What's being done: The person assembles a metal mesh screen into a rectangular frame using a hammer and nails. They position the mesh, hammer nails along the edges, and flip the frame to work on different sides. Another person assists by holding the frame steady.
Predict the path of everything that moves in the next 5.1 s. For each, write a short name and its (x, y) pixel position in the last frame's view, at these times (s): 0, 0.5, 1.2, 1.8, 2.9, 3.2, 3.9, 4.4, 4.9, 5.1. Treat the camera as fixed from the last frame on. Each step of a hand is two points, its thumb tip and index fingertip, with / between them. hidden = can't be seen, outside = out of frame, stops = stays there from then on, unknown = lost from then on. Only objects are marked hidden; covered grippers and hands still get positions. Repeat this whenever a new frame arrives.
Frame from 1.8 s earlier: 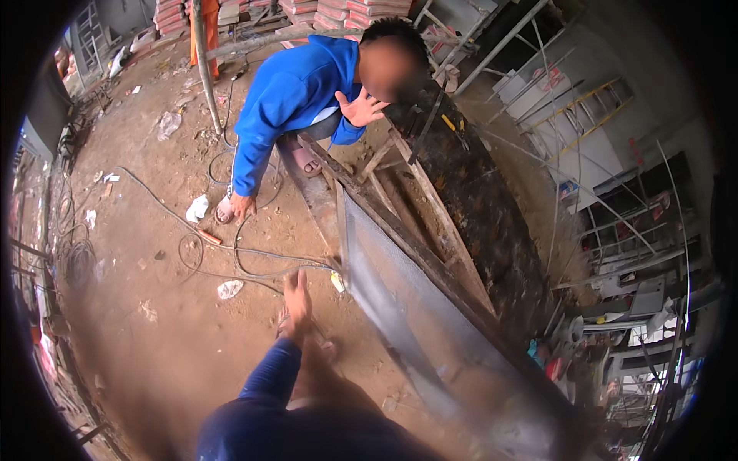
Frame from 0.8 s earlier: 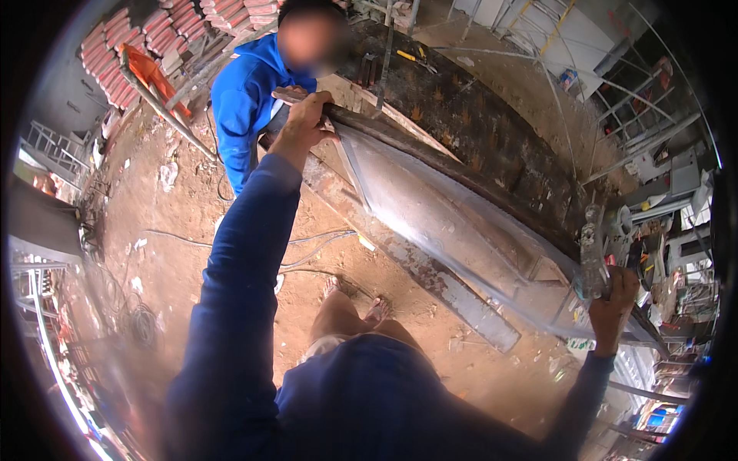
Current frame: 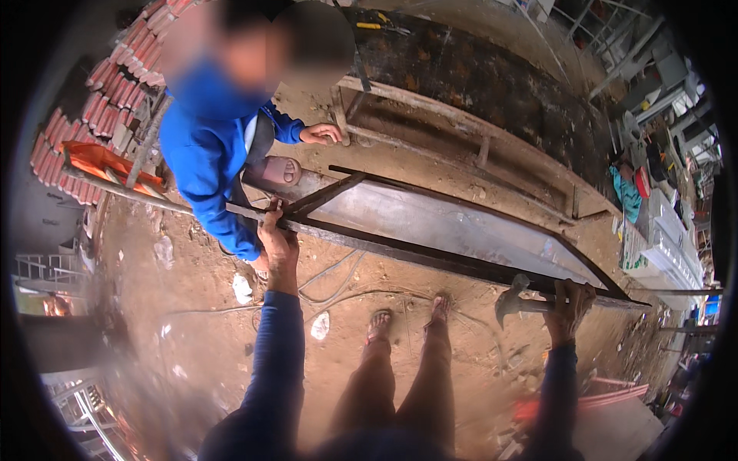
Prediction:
rectangular metal frame with mesh screen: (438, 236) (456, 252) (439, 250) (441, 245) (462, 240) (461, 246) (472, 263) (478, 267) stops
steel claw hammer: (530, 304) (482, 331) (456, 374) (537, 358) (553, 291) (554, 285) (577, 288) stops
left hand: (274, 212)/(274, 198) (269, 234)/(269, 223) (285, 259)/(292, 252) (311, 253)/(314, 248) (547, 283)/(539, 269) (547, 278)/(540, 265) (545, 280)/(536, 271) (549, 283)/(542, 276) stops
right hand: (551, 292)/(559, 282) (510, 325)/(512, 316) (463, 383)/(470, 368) (528, 355)/(526, 356) (545, 297)/(543, 293) (547, 293)/(544, 291) (575, 294)/(573, 293) stops

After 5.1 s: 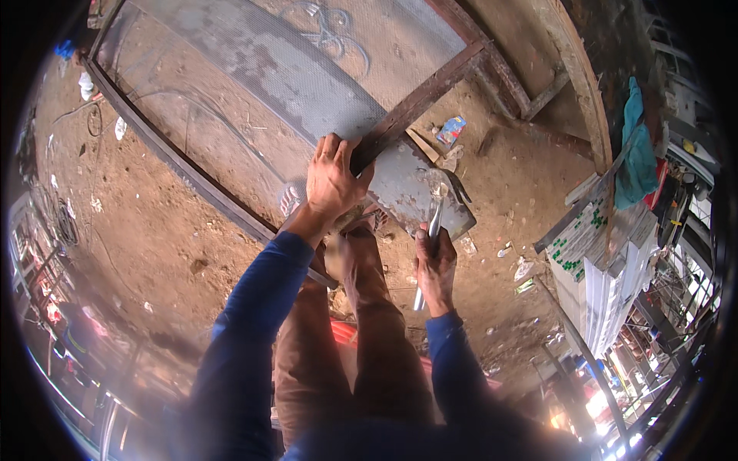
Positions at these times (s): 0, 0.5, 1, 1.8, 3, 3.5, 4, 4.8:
rectangular metal frame with mesh screen: (259, 78) (272, 63) (275, 57) (275, 59) (273, 67) (275, 67) (273, 72) (288, 84)
steel claw hammer: (435, 220) (438, 217) (438, 200) (444, 170) (469, 147) (420, 165) (434, 168) (430, 164)
left hand: (369, 166)/(357, 140) (386, 149)/(373, 125) (388, 146)/(374, 124) (352, 107)/(322, 88) (353, 113)/(322, 93) (356, 112)/(325, 91) (353, 110)/(323, 90) (337, 121)/(318, 99)
right hand: (421, 233)/(420, 233) (423, 229)/(423, 231) (424, 215)/(423, 217) (431, 181)/(430, 199) (453, 150)/(439, 187) (421, 172)/(420, 189) (419, 180)/(417, 197) (419, 176)/(424, 187)

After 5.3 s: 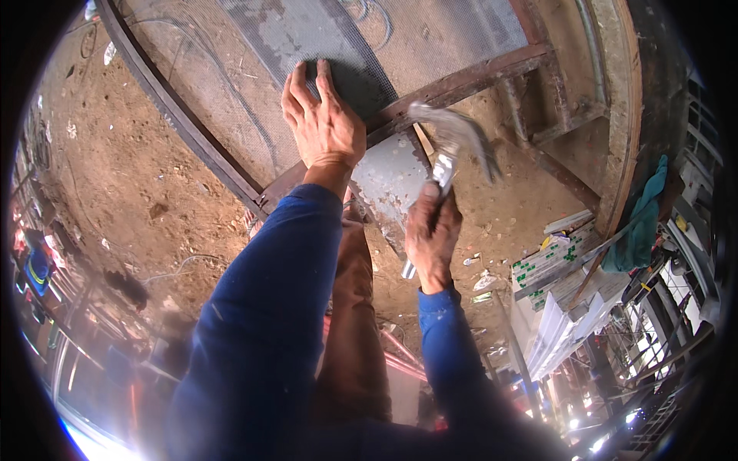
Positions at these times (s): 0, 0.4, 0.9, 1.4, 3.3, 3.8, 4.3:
rectangular metal frame with mesh screen: (294, 35) (293, 37) (293, 39) (288, 38) (252, 1) (205, 34) (211, 35)
steel claw hammer: (443, 171) (413, 172) (419, 169) (415, 164) (433, 274) (421, 298) (418, 222)
left hand: (336, 92)/(324, 59) (338, 91)/(324, 60) (345, 97)/(326, 59) (342, 96)/(329, 59) (322, 183)/(310, 151) (251, 208)/(246, 184) (253, 203)/(247, 177)
right hand: (426, 186)/(422, 200) (401, 190)/(408, 191) (402, 192)/(418, 196) (401, 182)/(420, 179) (417, 281)/(420, 288) (403, 307)/(413, 308) (402, 225)/(407, 228)

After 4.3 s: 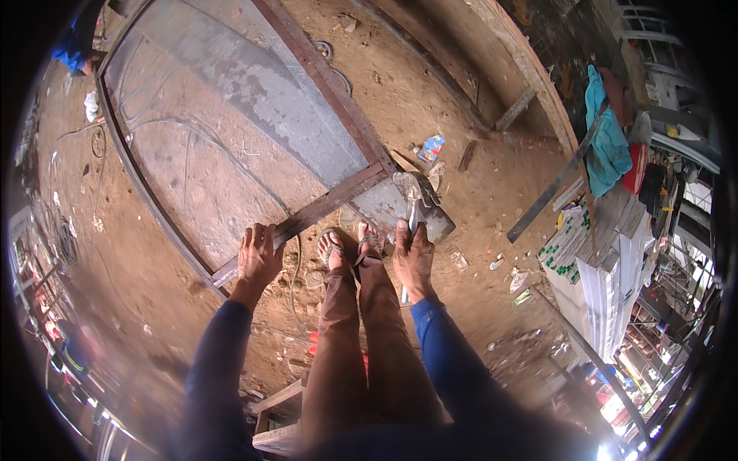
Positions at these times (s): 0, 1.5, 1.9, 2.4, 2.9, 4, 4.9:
rectangular metal frame with mesh screen: (219, 121) (223, 114) (227, 115) (239, 113) stops
steel claw hammer: (413, 219) (410, 225) (427, 207) (425, 202) (417, 199) (452, 197) (382, 228)
left hand: (280, 245)/(271, 224) (396, 117)/(377, 127) (392, 117)/(376, 129) (390, 117)/(375, 126) stops
right hand: (399, 223)/(407, 229) (396, 230)/(405, 229) (424, 212)/(409, 234) (424, 205)/(410, 231) (416, 204)/(404, 228) (437, 206)/(425, 221) (379, 243)/(393, 237)

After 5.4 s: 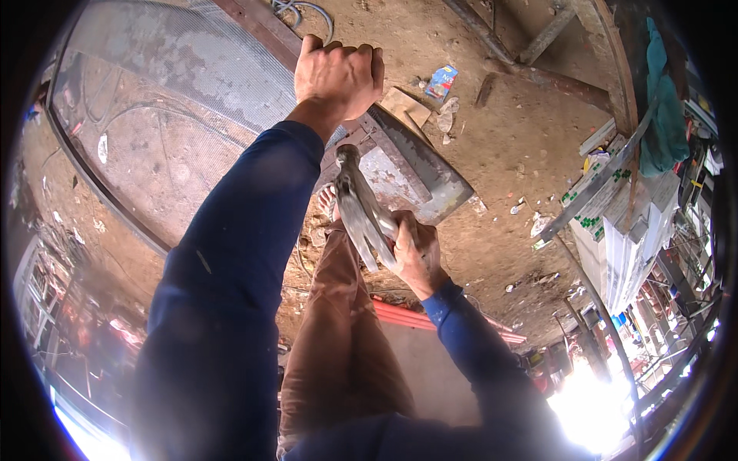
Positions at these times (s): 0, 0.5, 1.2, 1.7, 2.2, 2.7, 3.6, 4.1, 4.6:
rectangular metal frame with mesh screen: (171, 95) (171, 90) (156, 94) (143, 132) (174, 104) (172, 82) (164, 48) (198, 45) (228, 34)
steel claw hammer: (371, 213) (383, 177) (425, 179) (431, 139) (424, 139) (462, 83) (401, 103) (409, 82) (429, 59)
left hand: (376, 57)/(356, 69) (375, 55)/(359, 63) (373, 57)/(354, 71) (248, 175)/(208, 170) (204, 270)/(223, 261) (226, 280)/(234, 274) (291, 240)/(299, 236) (346, 179)/(349, 174) (368, 166)/(336, 174)
right hand: (370, 226)/(392, 224) (385, 204)/(402, 201) (399, 198)/(424, 193) (405, 162)/(438, 148) (400, 157)/(426, 142) (446, 106)/(471, 100) (377, 128)/(392, 114) (382, 89)/(398, 80) (401, 61)/(407, 58)

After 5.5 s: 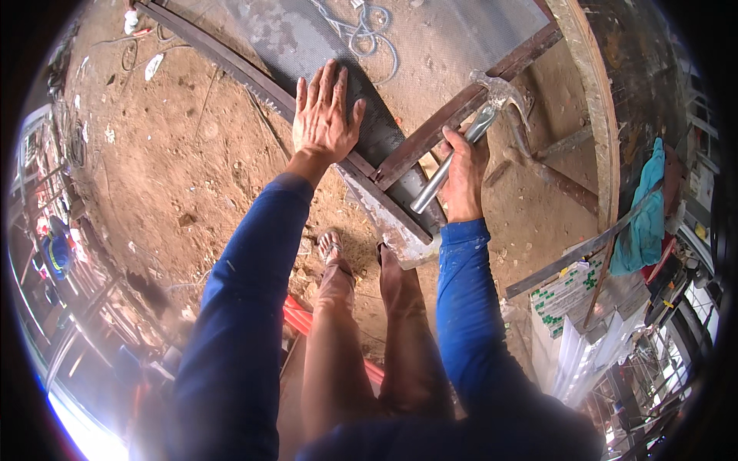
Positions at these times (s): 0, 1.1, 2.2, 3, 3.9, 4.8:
rectangular metal frame with mesh screen: (352, 35) (377, 79) stops
steel claw hammer: (475, 129) (388, 258) (366, 284) (371, 285) (382, 241) (421, 220)
right hand: (447, 126)/(458, 125) (402, 268)/(402, 244) (385, 276)/(383, 265) (397, 280)/(386, 264) (382, 259)/(397, 233) (418, 236)/(436, 226)

